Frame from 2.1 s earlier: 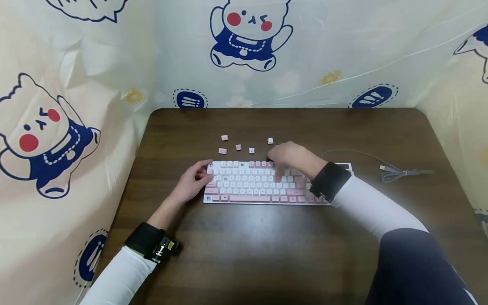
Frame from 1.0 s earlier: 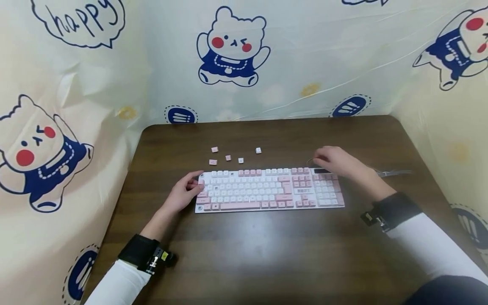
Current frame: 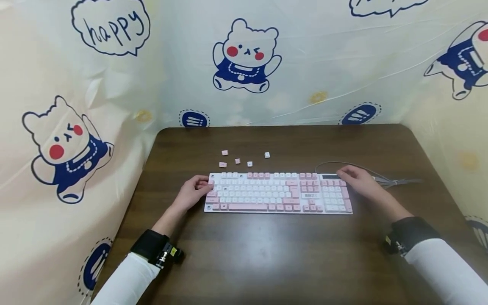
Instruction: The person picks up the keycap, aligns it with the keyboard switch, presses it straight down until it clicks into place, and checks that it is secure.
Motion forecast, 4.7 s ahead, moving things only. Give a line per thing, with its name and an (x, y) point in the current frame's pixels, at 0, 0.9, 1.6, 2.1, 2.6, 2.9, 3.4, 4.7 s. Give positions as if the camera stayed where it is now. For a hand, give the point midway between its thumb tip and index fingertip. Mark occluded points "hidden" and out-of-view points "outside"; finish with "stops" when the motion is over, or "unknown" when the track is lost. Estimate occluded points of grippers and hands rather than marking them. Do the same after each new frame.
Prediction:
white keycap: (249, 164) (249, 164) (251, 165) (251, 165) (236, 172) (226, 184) (227, 188) hidden
left hand: (203, 182) (225, 163) (248, 163) (247, 164) (231, 172) (222, 186) (223, 190) (220, 191)

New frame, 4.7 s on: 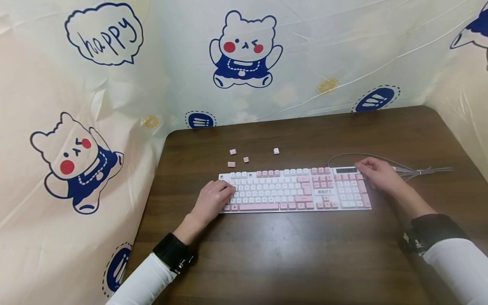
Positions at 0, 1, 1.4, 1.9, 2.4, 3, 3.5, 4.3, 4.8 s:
left hand: (227, 192) (228, 188) (220, 177) (221, 180) (222, 180) (222, 181) (214, 171) (254, 151) (269, 148)

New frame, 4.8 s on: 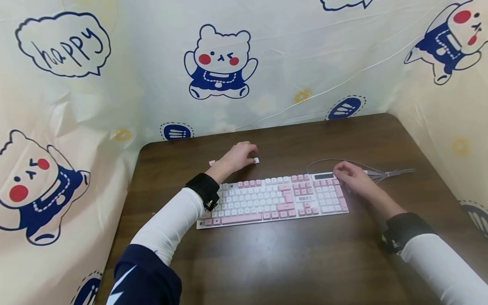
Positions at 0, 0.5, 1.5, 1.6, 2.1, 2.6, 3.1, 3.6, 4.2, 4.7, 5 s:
white keycap: (256, 160) (257, 160) (237, 176) (235, 178) (232, 182) (231, 184) stops
left hand: (249, 157) (251, 160) (231, 175) (228, 176) (226, 183) (225, 184) (226, 187) stops

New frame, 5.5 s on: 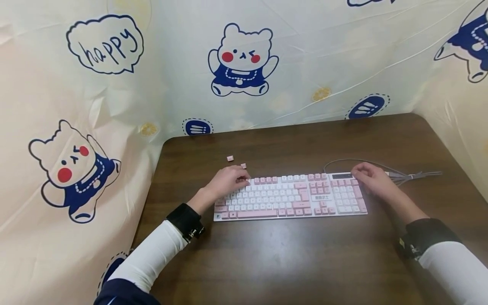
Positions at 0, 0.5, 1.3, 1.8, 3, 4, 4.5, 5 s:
small pink keycap: (243, 166) (243, 166) (243, 166) (244, 166) (233, 164) (218, 181) stops
left hand: (243, 183) (239, 180) (230, 169) (238, 166) (227, 166) (212, 183) stops

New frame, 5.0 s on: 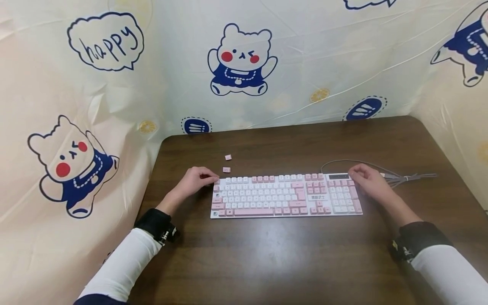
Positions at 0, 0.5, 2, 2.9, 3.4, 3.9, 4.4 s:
wide pink keycap: (226, 169) (226, 169) (226, 169) (226, 169) (226, 171) (226, 171) (217, 180)
left hand: (210, 180) (210, 181) (209, 178) (221, 171) (221, 172) (220, 172) (210, 181)

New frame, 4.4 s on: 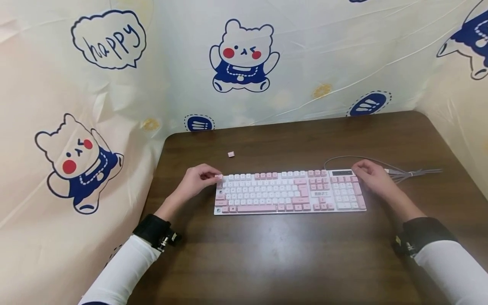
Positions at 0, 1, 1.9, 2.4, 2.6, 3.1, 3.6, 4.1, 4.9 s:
wide pink keycap: (220, 177) (219, 191) stops
left hand: (214, 178) (210, 190) (211, 189) (212, 189) (213, 188) (212, 188) (211, 192) stops

